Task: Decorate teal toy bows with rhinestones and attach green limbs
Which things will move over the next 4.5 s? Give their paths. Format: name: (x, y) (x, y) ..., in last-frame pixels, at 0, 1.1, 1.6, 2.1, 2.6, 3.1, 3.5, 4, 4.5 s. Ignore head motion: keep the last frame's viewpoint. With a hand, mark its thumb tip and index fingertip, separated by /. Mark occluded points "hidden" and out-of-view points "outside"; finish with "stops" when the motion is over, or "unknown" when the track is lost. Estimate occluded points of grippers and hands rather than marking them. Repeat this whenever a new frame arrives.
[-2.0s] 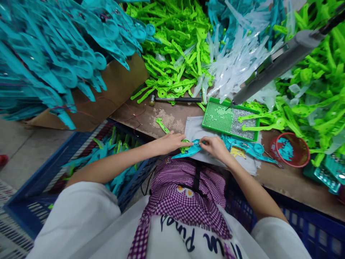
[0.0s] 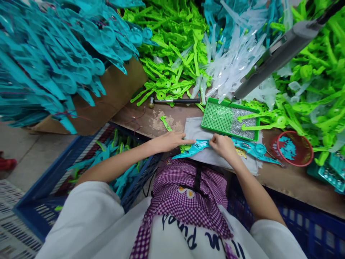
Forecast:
teal toy bow body: (233, 144) (231, 144) (226, 147) stops
green limb lower half: (168, 126) (181, 138) (181, 138) (176, 132) (176, 131) (175, 130) (175, 129) (174, 129) (178, 134)
left hand: (177, 141)/(195, 142) (175, 134)/(177, 128) (176, 132)/(177, 128) (175, 134)/(177, 133) (175, 131)/(177, 133) (175, 128)/(174, 126) (174, 126)/(175, 125) (173, 125)/(175, 124) (174, 124)/(177, 120)
right hand: (211, 141)/(212, 143) (215, 145)/(214, 144) (213, 131)/(210, 128) (182, 136)/(181, 134) (180, 138)/(179, 137) (180, 138)/(178, 135) (181, 137)/(178, 132) (180, 138)/(177, 131) (186, 127)/(184, 123)

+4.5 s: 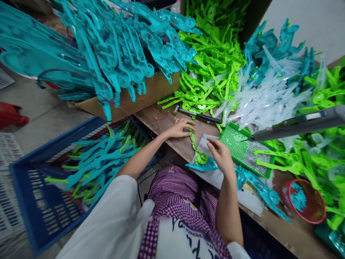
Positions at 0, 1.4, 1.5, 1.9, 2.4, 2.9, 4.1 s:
clear plastic blade insert: hidden hidden hidden (240, 105) (199, 153) (188, 141) (193, 146)
right hand: (206, 143)/(203, 138) (212, 176)/(207, 172) (209, 176)/(203, 173) (222, 182)/(214, 174) (209, 172)/(203, 163) (207, 161)/(203, 153) (203, 162)/(198, 153)

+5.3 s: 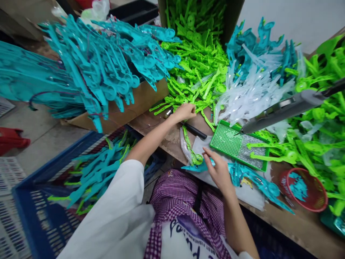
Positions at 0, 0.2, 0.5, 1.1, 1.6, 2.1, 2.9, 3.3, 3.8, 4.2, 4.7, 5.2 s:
green limb lower half: (189, 145) (189, 145) (188, 146) (186, 141) (184, 139) (184, 141) (183, 146) (183, 146) (183, 146) hidden hidden hidden
green limb cover half: hidden hidden hidden hidden hidden hidden hidden (195, 109) (202, 113) (187, 147) stops
left hand: (194, 116)/(194, 114) (195, 118)/(198, 114) (187, 120)/(188, 119) (182, 139)/(179, 129) (183, 143)/(180, 133) (183, 140)/(185, 135) (187, 121)/(186, 119) (188, 119)/(187, 117) (199, 124)/(196, 128) (174, 145)/(176, 141) (180, 141)/(184, 134) (182, 140)/(185, 134)
right hand: (205, 157)/(201, 148) (202, 143)/(197, 136) (194, 139)/(191, 135) (188, 140)/(185, 133) (187, 143)/(184, 136) (189, 141)/(186, 136) (194, 137)/(192, 132) (195, 146)/(191, 142) (194, 131)/(200, 117) (190, 169)/(190, 154) (190, 168)/(189, 155) (191, 166)/(190, 154)

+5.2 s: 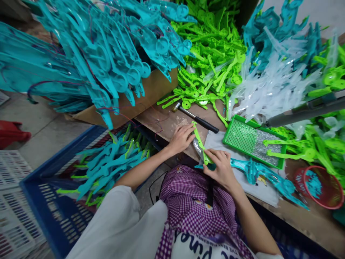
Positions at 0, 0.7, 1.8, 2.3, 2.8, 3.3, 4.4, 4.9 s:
teal toy bow body: (252, 170) (252, 170) (252, 170) (252, 170) (258, 171) stops
clear plastic blade insert: (197, 146) (198, 146) (200, 149) (202, 150) (204, 150) (204, 150) (203, 149) (201, 147)
left hand: (195, 136)/(197, 129) (198, 138)/(197, 130) (201, 141)/(200, 133) (202, 149)/(198, 143) (217, 166)/(211, 170) (216, 164)/(212, 169) (215, 162)/(213, 165) (214, 163)/(213, 165)
right hand: (205, 163)/(204, 151) (211, 164)/(207, 158) (214, 169)/(210, 160) (217, 169)/(210, 160) (219, 168)/(210, 159) stops

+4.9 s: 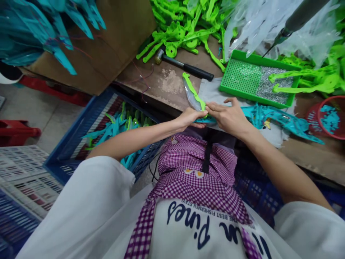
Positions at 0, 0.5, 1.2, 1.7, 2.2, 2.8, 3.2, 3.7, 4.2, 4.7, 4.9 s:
clear plastic blade insert: (191, 96) (192, 101) (188, 94) (187, 96) (191, 100) (192, 97) (193, 99) (190, 95) (192, 98) (186, 91) (187, 91)
gray electric screwdriver: (302, 16) (302, 16) (302, 16) (302, 16) outside outside outside outside (197, 12) outside outside
left hand: (208, 112)/(208, 116) (192, 103)/(193, 107) (192, 94)/(193, 81) (192, 94)/(191, 81) (190, 90)/(193, 81) (190, 91)/(193, 81) (191, 91)/(193, 82) (191, 90)/(192, 85) (190, 92)/(192, 87) (184, 80)/(180, 70) (186, 76)/(187, 76)
right hand: (216, 115)/(202, 109) (211, 116)/(203, 109) (191, 79)/(182, 72) (184, 75)/(180, 79) outside outside/(268, 1) outside/(263, 9) outside (175, 9)/(175, 26) outside/(179, 10) outside/(182, 11)

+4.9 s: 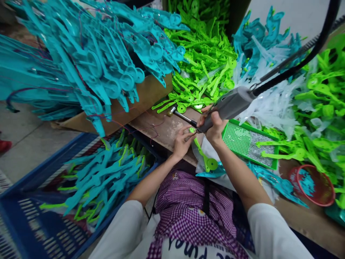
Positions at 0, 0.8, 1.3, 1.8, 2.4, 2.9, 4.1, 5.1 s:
clear plastic blade insert: (195, 145) (196, 149) (198, 150) (196, 148) (192, 135) (192, 133) (193, 144) (193, 143)
green limb cover half: (201, 150) (202, 153) (203, 154) (202, 152) (197, 140) (197, 138) (198, 143) (197, 142)
gray electric screwdriver: (229, 106) (232, 114) (207, 105) (203, 108) (278, 106) (275, 106) (243, 124) (237, 121)
left hand: (195, 135)/(196, 134) (199, 139)/(198, 138) (202, 155)/(202, 149) (202, 154)/(202, 150) (215, 157)/(215, 155) (213, 156)/(212, 156) (213, 170)/(215, 157) (213, 170)/(215, 159)
right hand: (212, 112)/(203, 112) (216, 120)/(207, 118) (194, 107)/(192, 111) (188, 110)/(191, 118) (269, 105)/(257, 108) (266, 106)/(255, 109) (232, 133)/(220, 128) (224, 125)/(215, 127)

